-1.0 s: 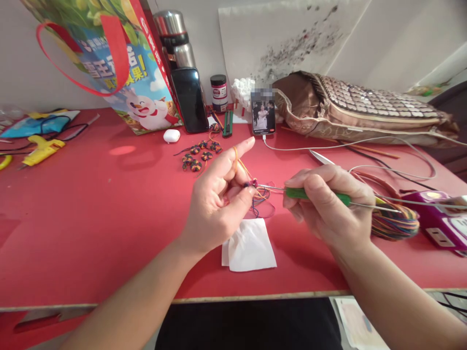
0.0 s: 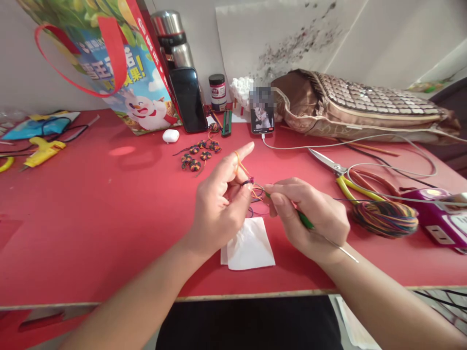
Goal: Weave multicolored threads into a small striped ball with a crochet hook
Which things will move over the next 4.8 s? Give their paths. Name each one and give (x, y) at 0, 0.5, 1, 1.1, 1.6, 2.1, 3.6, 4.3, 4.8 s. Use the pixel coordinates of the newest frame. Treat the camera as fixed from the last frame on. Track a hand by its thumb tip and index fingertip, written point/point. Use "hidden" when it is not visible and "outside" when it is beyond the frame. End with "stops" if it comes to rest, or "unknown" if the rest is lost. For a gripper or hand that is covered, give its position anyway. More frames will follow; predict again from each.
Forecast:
green-handled crochet hook: (298, 213) (297, 210) (276, 220) (273, 224) (275, 216) (286, 211) (293, 188) (288, 188) (288, 185)
left hand: (255, 182)/(258, 146) (257, 178)/(250, 144) (252, 180)/(244, 150) (252, 179)/(245, 144) (251, 179)/(265, 141) (243, 181)/(256, 138) (257, 183)/(260, 140) (265, 181)/(257, 153) (262, 183)/(257, 146)
right hand: (270, 199)/(257, 202) (268, 200)/(261, 193) (259, 202)/(243, 189) (257, 202)/(241, 190) (259, 202)/(247, 192) (265, 200)/(250, 194) (283, 178)/(267, 175) (278, 178)/(264, 178) (278, 173)/(265, 173)

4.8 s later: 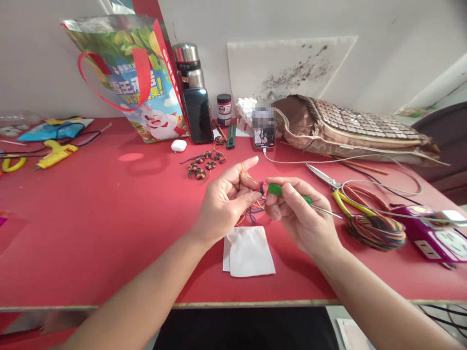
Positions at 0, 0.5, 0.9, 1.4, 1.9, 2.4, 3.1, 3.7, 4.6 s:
green-handled crochet hook: (290, 195) (285, 195) (287, 197) (288, 195) (289, 203) (287, 198) (291, 203) stops
right hand: (281, 184)/(269, 184) (276, 187)/(264, 184) (279, 186)/(267, 184) (280, 187)/(268, 183) (279, 195)/(266, 190) (276, 188)/(265, 187) (282, 194)/(270, 187) (277, 197)/(268, 187) (277, 198)/(268, 187)

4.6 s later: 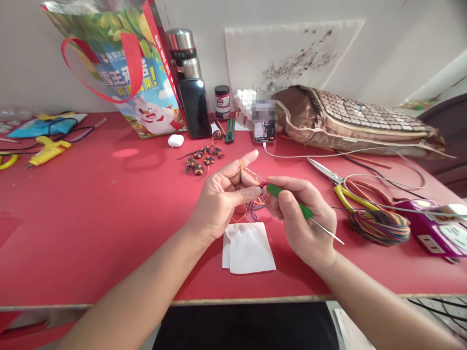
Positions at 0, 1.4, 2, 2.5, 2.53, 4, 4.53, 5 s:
green-handled crochet hook: (290, 201) (305, 198) (314, 198) (298, 192) (296, 191) (286, 201) (291, 188) (306, 190)
small multicolored crochet piece with trailing threads: (262, 188) (251, 187) (252, 200) (262, 188) (262, 188) (264, 188) (264, 189) (265, 199)
left hand: (273, 191)/(265, 156) (262, 195)/(262, 160) (255, 199)/(269, 170) (275, 198)/(268, 159) (275, 196)/(268, 159) (276, 188)/(264, 153) (269, 189)/(266, 154) (270, 201)/(281, 169)
right hand: (277, 193)/(267, 182) (291, 191)/(279, 186) (302, 188)/(288, 190) (293, 181)/(280, 180) (292, 180)/(279, 179) (276, 188)/(265, 181) (289, 173)/(271, 175) (298, 165)/(282, 188)

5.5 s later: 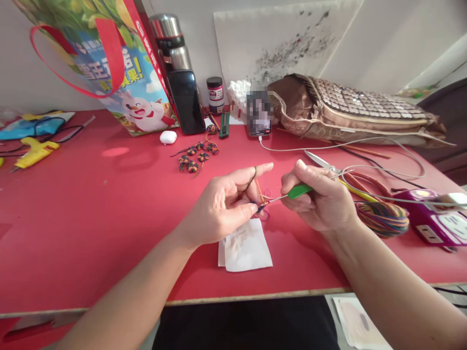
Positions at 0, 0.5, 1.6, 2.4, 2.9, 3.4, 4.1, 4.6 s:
green-handled crochet hook: (308, 187) (312, 188) (280, 228) (288, 216) (302, 195) (304, 185) (294, 185) (291, 187)
small multicolored crochet piece with trailing threads: (260, 205) (259, 200) (249, 189) (248, 187) (252, 193) (259, 193) (260, 182) (259, 183)
left hand: (266, 211)/(283, 172) (262, 203)/(266, 162) (255, 188)/(252, 163) (249, 187)/(250, 153) (252, 199)/(268, 170) (266, 196)/(269, 159) (265, 185)/(260, 145) (270, 187)/(254, 145)
right hand: (294, 160)/(284, 192) (297, 160)/(286, 188) (250, 216)/(244, 195) (266, 197)/(254, 200) (286, 169)/(273, 197) (296, 155)/(281, 184) (298, 153)/(274, 175) (288, 162)/(268, 177)

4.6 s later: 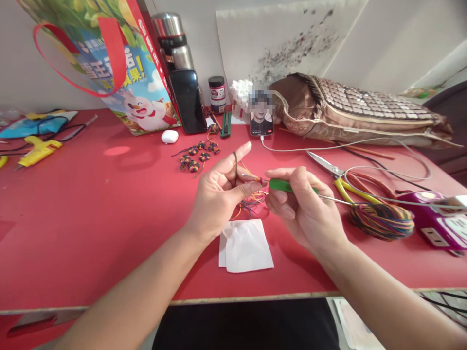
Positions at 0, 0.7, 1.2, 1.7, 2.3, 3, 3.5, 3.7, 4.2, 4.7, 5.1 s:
green-handled crochet hook: (294, 189) (286, 193) (288, 197) (296, 192) (308, 193) (293, 185) (290, 191) (287, 203) (294, 186) (306, 188) (310, 189)
small multicolored crochet piece with trailing threads: (261, 184) (257, 181) (257, 181) (247, 180) (246, 187) (259, 182) (259, 182) (263, 185) (259, 187) (262, 203) (264, 207)
left hand: (272, 187)/(257, 145) (266, 181)/(246, 140) (265, 178)/(253, 144) (256, 181)/(247, 144) (253, 189)/(257, 154) (267, 185)/(255, 146) (268, 182)/(249, 139) (276, 188)/(252, 145) (264, 187)/(262, 152) (268, 204)/(279, 162) (270, 208)/(290, 175)
right hand: (291, 163)/(270, 178) (272, 178)/(261, 177) (278, 187)/(266, 175) (286, 180)/(269, 177) (296, 179)/(287, 184) (285, 171)/(274, 169) (278, 180)/(263, 177) (274, 193)/(263, 180) (298, 159)/(270, 176) (307, 153)/(285, 193) (303, 161)/(291, 194)

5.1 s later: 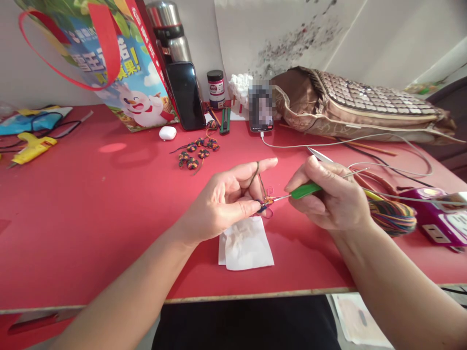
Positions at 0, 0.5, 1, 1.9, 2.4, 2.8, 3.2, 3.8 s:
green-handled crochet hook: (312, 186) (313, 186) (311, 191) (282, 223) (299, 200) (304, 196) (310, 184) (296, 181)
small multicolored crochet piece with trailing threads: (265, 204) (262, 201) (255, 192) (254, 181) (252, 184) (251, 186) (259, 187) (261, 177)
left hand: (271, 206)/(291, 171) (266, 200)/(279, 161) (262, 192)/(260, 158) (256, 183)/(255, 145) (251, 185)/(257, 146) (250, 190)/(265, 146) (262, 190)/(270, 145) (263, 179)/(256, 136)
right hand: (305, 156)/(292, 191) (310, 153)/(299, 190) (298, 162)/(281, 192) (259, 198)/(253, 189) (280, 184)/(269, 195) (284, 176)/(274, 194) (295, 161)/(285, 184) (296, 158)/(273, 169)

